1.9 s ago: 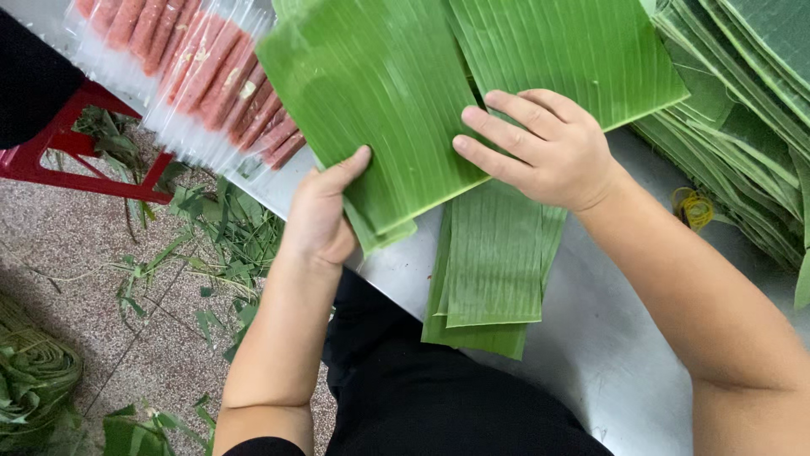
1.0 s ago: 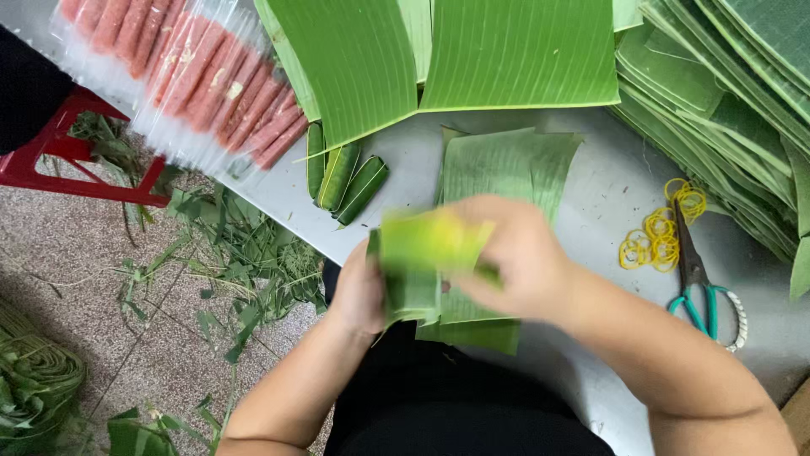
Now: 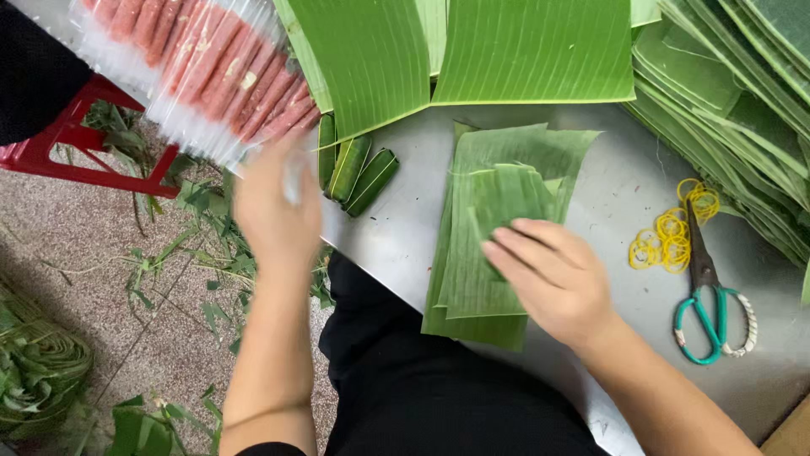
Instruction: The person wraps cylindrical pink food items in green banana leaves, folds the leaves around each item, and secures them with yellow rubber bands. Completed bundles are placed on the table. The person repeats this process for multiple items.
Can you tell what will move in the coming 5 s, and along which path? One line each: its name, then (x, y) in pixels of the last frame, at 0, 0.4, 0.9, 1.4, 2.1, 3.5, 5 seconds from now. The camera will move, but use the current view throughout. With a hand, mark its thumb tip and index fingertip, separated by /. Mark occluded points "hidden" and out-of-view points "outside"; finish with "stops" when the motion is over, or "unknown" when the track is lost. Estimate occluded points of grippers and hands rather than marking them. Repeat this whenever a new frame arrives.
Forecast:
torn banana leaf strips: (509, 209) (482, 236) (491, 236) (491, 236) (495, 221) (506, 256) hidden
pink meat stick in plastic: hidden hidden (445, 246) (493, 259) hidden hidden hidden
banana leaf wrapper: (487, 234) (487, 234) (487, 234) (487, 234) (487, 234) (509, 215) (507, 149)
left hand: (304, 161)/(294, 128) (296, 121)/(284, 110) (442, 249)/(451, 229) (461, 269)/(451, 269) (486, 251)/(491, 231) (486, 280)/(500, 259) (492, 173)/(497, 130)
right hand: (510, 272)/(491, 246) (488, 275)/(463, 252) (503, 276)/(488, 249) (522, 264)/(538, 268) (505, 258)/(509, 238) (513, 291)/(512, 263) (507, 172)/(513, 133)

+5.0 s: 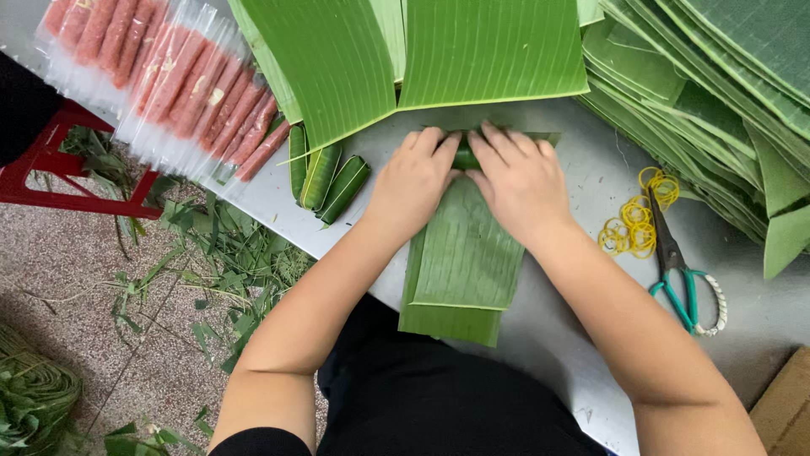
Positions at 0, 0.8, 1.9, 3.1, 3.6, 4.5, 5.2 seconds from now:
banana leaf wrapper: (466, 152) (489, 255) (500, 303) (503, 323) (499, 295) (486, 301) (504, 324)
yellow rubber band: hidden hidden hidden hidden hidden (504, 261) (530, 257)
left hand: (457, 175)/(457, 134) (488, 269)/(481, 256) (485, 311)/(494, 255) (497, 355)/(492, 263) (486, 335)/(492, 254) (473, 364)/(477, 244) (476, 369)/(493, 258)
right hand: (472, 173)/(473, 136) (491, 306)/(490, 254) (488, 315)/(483, 284) (500, 270)/(478, 270) (615, 187)/(622, 183) (524, 270)/(518, 266) (556, 241)/(542, 261)

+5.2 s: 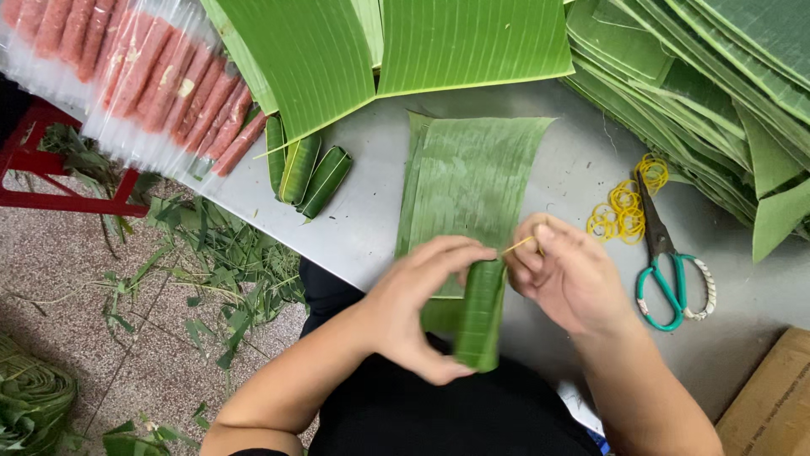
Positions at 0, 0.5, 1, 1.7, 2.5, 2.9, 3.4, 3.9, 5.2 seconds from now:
banana leaf piece with a loose fiber: (308, 61) (308, 61) (308, 61) (308, 61) (323, 62) (352, 108) (112, 385) (445, 195) (469, 265)
large glossy banana leaf: (475, 43) (475, 43) (475, 43) (475, 43) (499, 46) (523, 58) (534, 35) stops
banana leaf wrapper: (481, 313) (471, 255) (468, 273) (480, 295) (365, 195) stops
yellow rubber band: (516, 246) (463, 253) (455, 283) (494, 305) hidden hidden hidden hidden hidden
left hand: (461, 360)/(479, 247) (461, 300)/(482, 224) (487, 304)/(443, 239) (470, 356)/(489, 247) (372, 229)/(381, 197) (329, 134)/(344, 112) (152, 288)/(190, 287) (409, 189)/(420, 198) (468, 232)/(486, 238)
right hand: (543, 230)/(529, 250) (469, 309)/(483, 304) (526, 257)/(491, 222) (506, 270)/(475, 244) (399, 80)/(402, 107) (474, 124)/(469, 150) (460, 37)/(414, 79) (511, 231)/(493, 211) (500, 316)/(473, 289)

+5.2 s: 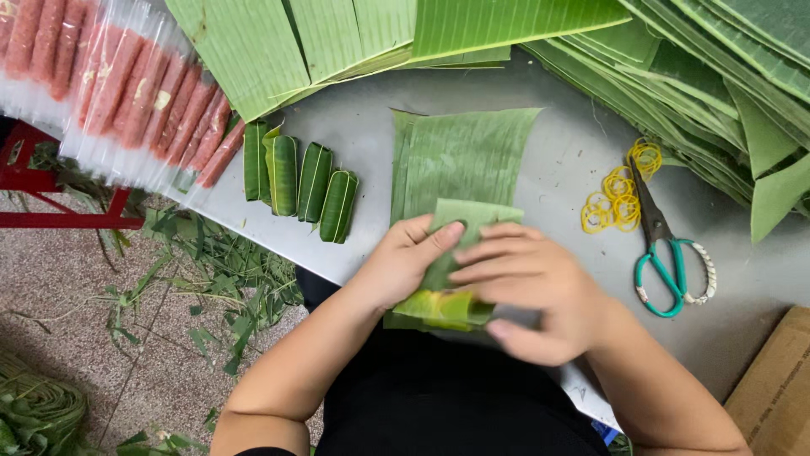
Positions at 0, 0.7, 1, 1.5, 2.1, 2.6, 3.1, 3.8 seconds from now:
banana leaf piece with a loose fiber: (458, 260) (459, 206) (458, 212) (460, 211) (460, 211) (462, 207) (462, 198) (450, 233)
pink meat stick in plastic: (221, 155) (221, 155) (234, 134) (334, 223) (455, 249) (455, 244) hidden hidden
left hand: (458, 225)/(477, 229) (362, 214)/(352, 192) (240, 154)/(230, 137) (348, 235)/(346, 200) (427, 252)/(414, 258) (449, 264)/(450, 240) (456, 235)/(454, 213) (436, 302)/(448, 280)
right hand: (493, 309)/(462, 284) (496, 240)/(489, 209) (453, 265)/(428, 240) (443, 265)/(437, 220) (490, 258)/(513, 268) (476, 265)/(469, 240) (475, 235)/(480, 211) (472, 272)/(462, 241)

